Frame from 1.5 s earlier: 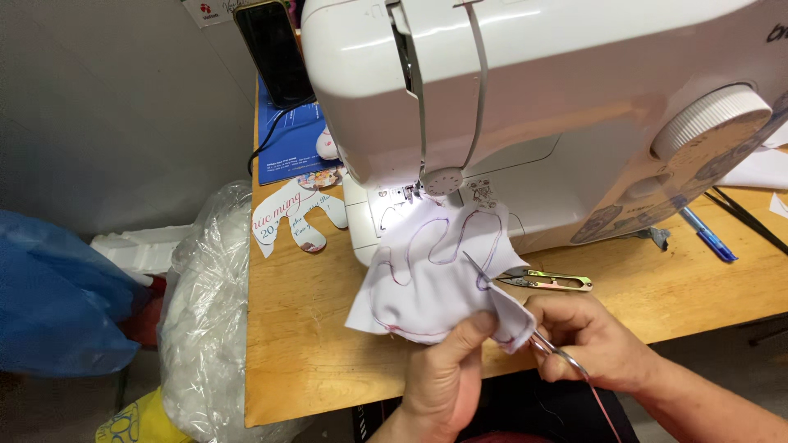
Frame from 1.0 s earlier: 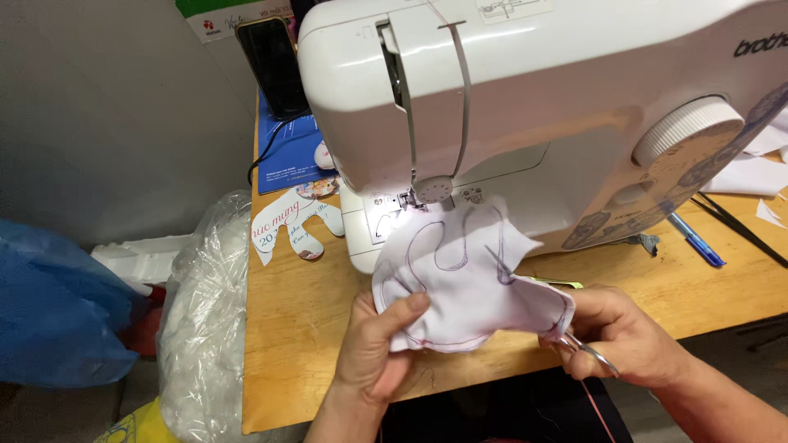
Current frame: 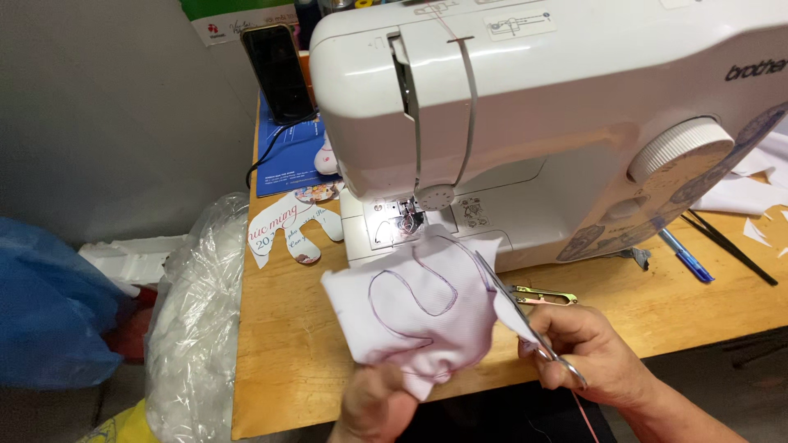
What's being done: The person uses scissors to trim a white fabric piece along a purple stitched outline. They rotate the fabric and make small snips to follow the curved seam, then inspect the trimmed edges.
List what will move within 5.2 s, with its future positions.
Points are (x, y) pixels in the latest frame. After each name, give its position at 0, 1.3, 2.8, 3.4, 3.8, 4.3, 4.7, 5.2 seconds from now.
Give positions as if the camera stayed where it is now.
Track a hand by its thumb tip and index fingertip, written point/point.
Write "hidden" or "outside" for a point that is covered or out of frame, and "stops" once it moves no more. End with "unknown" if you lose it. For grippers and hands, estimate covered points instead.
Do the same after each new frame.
white fabric piece with purple stitched outline: (416, 305) (410, 312) (420, 321) (429, 328) (426, 334) (421, 338) (416, 341) (407, 347)
silver metal scissors: (523, 316) (500, 316) (494, 305) (509, 300) (502, 302) (511, 306) (504, 303) (512, 315)
left hand: (423, 393)/(437, 369) (423, 337)/(413, 295) (423, 342)/(426, 309) (428, 348)/(431, 318) (421, 351)/(426, 322) (412, 354)/(418, 318) (404, 354)/(413, 323) (390, 360)/(402, 327)
right hand: (540, 381)/(533, 364) (519, 388)/(509, 359) (512, 377)/(513, 346) (519, 348)/(508, 339) (522, 360)/(521, 339) (520, 348)/(518, 340) (529, 355)/(521, 339) (539, 370)/(547, 349)

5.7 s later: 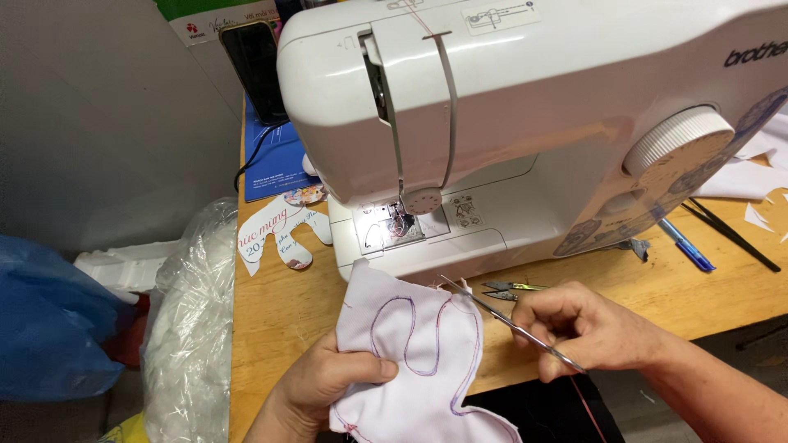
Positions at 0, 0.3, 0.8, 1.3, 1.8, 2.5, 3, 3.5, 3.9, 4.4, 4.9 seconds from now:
white fabric piece with purple stitched outline: (412, 359) (402, 359) (400, 354) (420, 340) (404, 303) (399, 258) (395, 278) (392, 283) (392, 285) (396, 290) (402, 296)
silver metal scissors: (507, 322) (517, 314) (540, 331) (504, 291) (511, 291) (481, 344) (472, 346) stops
left hand: (394, 379)/(410, 343) (382, 378)/(396, 344) (386, 354)/(406, 332) (394, 328)/(389, 320) (450, 430)/(466, 430) (417, 302)/(409, 271) (422, 322)/(411, 286) (414, 330)/(387, 282) (411, 331)/(395, 284) (416, 338)/(412, 294) (422, 344)/(417, 292)
right hand: (536, 384)/(535, 354) (546, 373)/(543, 349) (581, 389)/(562, 342) (458, 352)/(483, 309) (439, 318)/(475, 289) (494, 433)/(475, 378) (467, 425)/(480, 380) (464, 429)/(477, 393) (465, 424)/(497, 397) (478, 426)/(500, 395) (484, 422)/(504, 391)

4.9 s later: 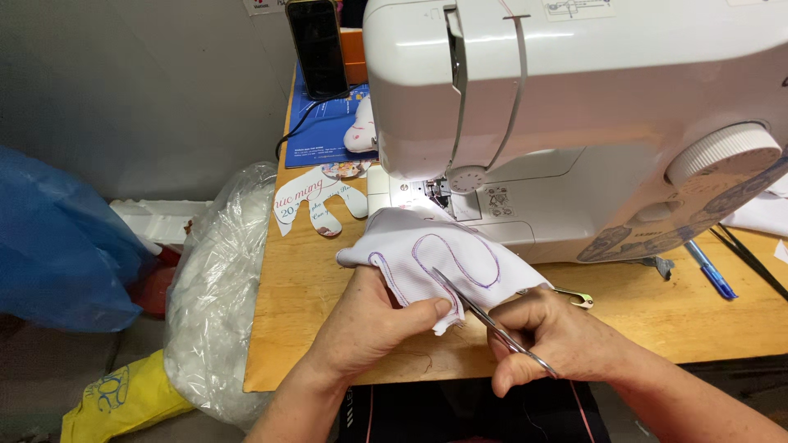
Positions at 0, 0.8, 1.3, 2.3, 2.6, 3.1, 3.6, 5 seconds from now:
white fabric piece with purple stitched outline: (437, 261) (444, 262) (445, 261) (456, 255) (460, 261) (456, 260) (460, 266) (440, 256)
left hand: (450, 307)/(451, 260) (452, 304)/(453, 272) (449, 305)/(449, 276) (441, 280)/(441, 260) (453, 290)/(452, 274) (449, 290)/(447, 271) (452, 298)/(450, 280) (381, 265)/(419, 243)
right hand: (495, 391)/(515, 370) (495, 399)/(505, 370) (493, 392)/(514, 372) (494, 386)/(481, 337) (490, 383)/(463, 282) (482, 380)/(490, 346) (492, 386)/(464, 259) (506, 390)/(454, 286)

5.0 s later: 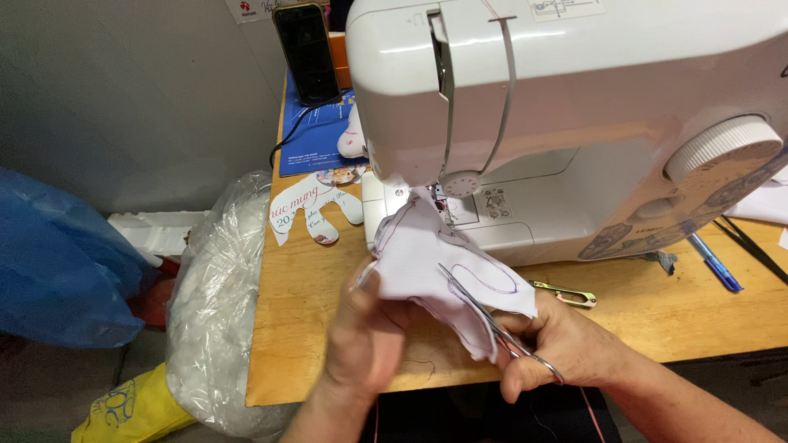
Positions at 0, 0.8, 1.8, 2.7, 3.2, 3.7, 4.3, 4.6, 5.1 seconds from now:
silver metal scissors: (492, 322) (495, 313) (491, 316) (488, 308) (498, 319) (503, 324) (498, 315) (497, 316) (509, 320)
left hand: (377, 277)/(415, 251) (422, 312)/(414, 265) (441, 299)/(419, 260) (458, 321)/(429, 278) (457, 308)/(440, 265) (458, 304)/(439, 265) (460, 300)/(435, 268) (462, 305)/(429, 271) (439, 283)/(436, 260)
right hand: (510, 399)/(454, 292) (493, 382)/(514, 369) (497, 385)/(517, 368) (486, 368)/(490, 368) (541, 401)/(516, 376) (520, 403)/(532, 365) (505, 385)/(518, 370) (496, 387)/(483, 367) (506, 395)/(547, 365)

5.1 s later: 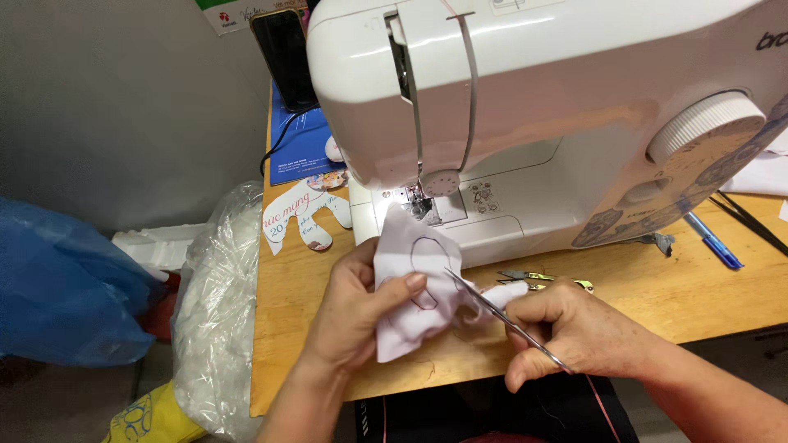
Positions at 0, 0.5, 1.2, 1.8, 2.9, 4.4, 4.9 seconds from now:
white fabric piece with purple stitched outline: (419, 277) (422, 284) (430, 297) (426, 294) (429, 294) (430, 303) (434, 307)
silver metal scissors: (501, 315) (499, 313) (497, 319) (490, 314) (485, 314) (486, 311) (489, 305)
left hand: (424, 284)/(421, 260) (430, 295)/(411, 266) (455, 296)/(439, 277) (448, 289)/(431, 271) (447, 288)/(428, 272) (455, 294)/(439, 277) (459, 299)/(441, 277)
right hand: (501, 391)/(541, 358) (501, 382)/(528, 366) (500, 388)/(493, 359) (479, 380)/(501, 355) (474, 382)/(497, 361) (474, 379)/(489, 361) (475, 369)/(500, 353)

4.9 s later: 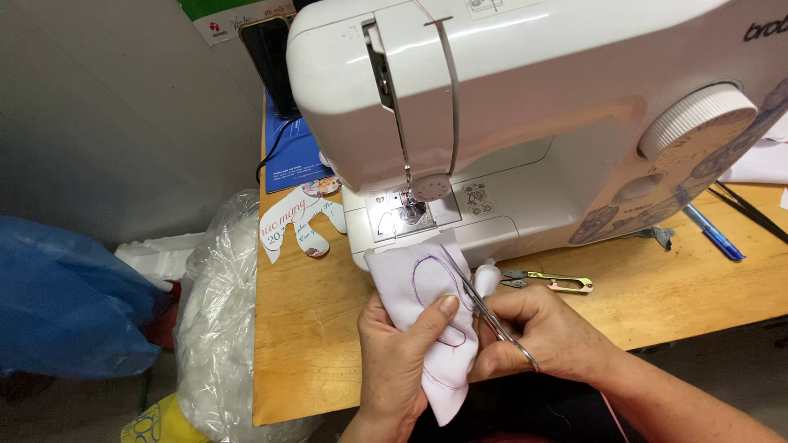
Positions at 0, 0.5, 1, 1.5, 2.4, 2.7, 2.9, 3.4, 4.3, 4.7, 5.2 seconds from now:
white fabric piece with purple stitched outline: (428, 314) (434, 317) (432, 316) (424, 313) (420, 313) (417, 316) (415, 316) (418, 319) (406, 303) (368, 285) (347, 308)
silver metal scissors: (484, 309) (487, 306) (491, 304) (496, 309) (501, 303) (505, 309) (504, 308) (507, 309) (488, 313) (443, 321) (455, 331)
left hand: (453, 305)/(434, 283) (460, 315)/(451, 299) (454, 320)/(450, 320) (445, 328)/(445, 308) (442, 332)/(442, 317) (430, 344)/(434, 326) (429, 342)/(434, 328) (432, 345)/(459, 316) (339, 291)/(334, 257) (405, 344)/(413, 310) (351, 327)/(333, 308)
right hand: (472, 374)/(497, 357) (493, 375)/(491, 353) (504, 366)/(512, 355) (511, 383)/(495, 354) (507, 371)/(528, 342) (527, 384)/(541, 344) (526, 378)/(559, 329) (540, 383)/(540, 343) (514, 382)/(525, 359) (455, 398)/(469, 376) (447, 412)/(466, 390)

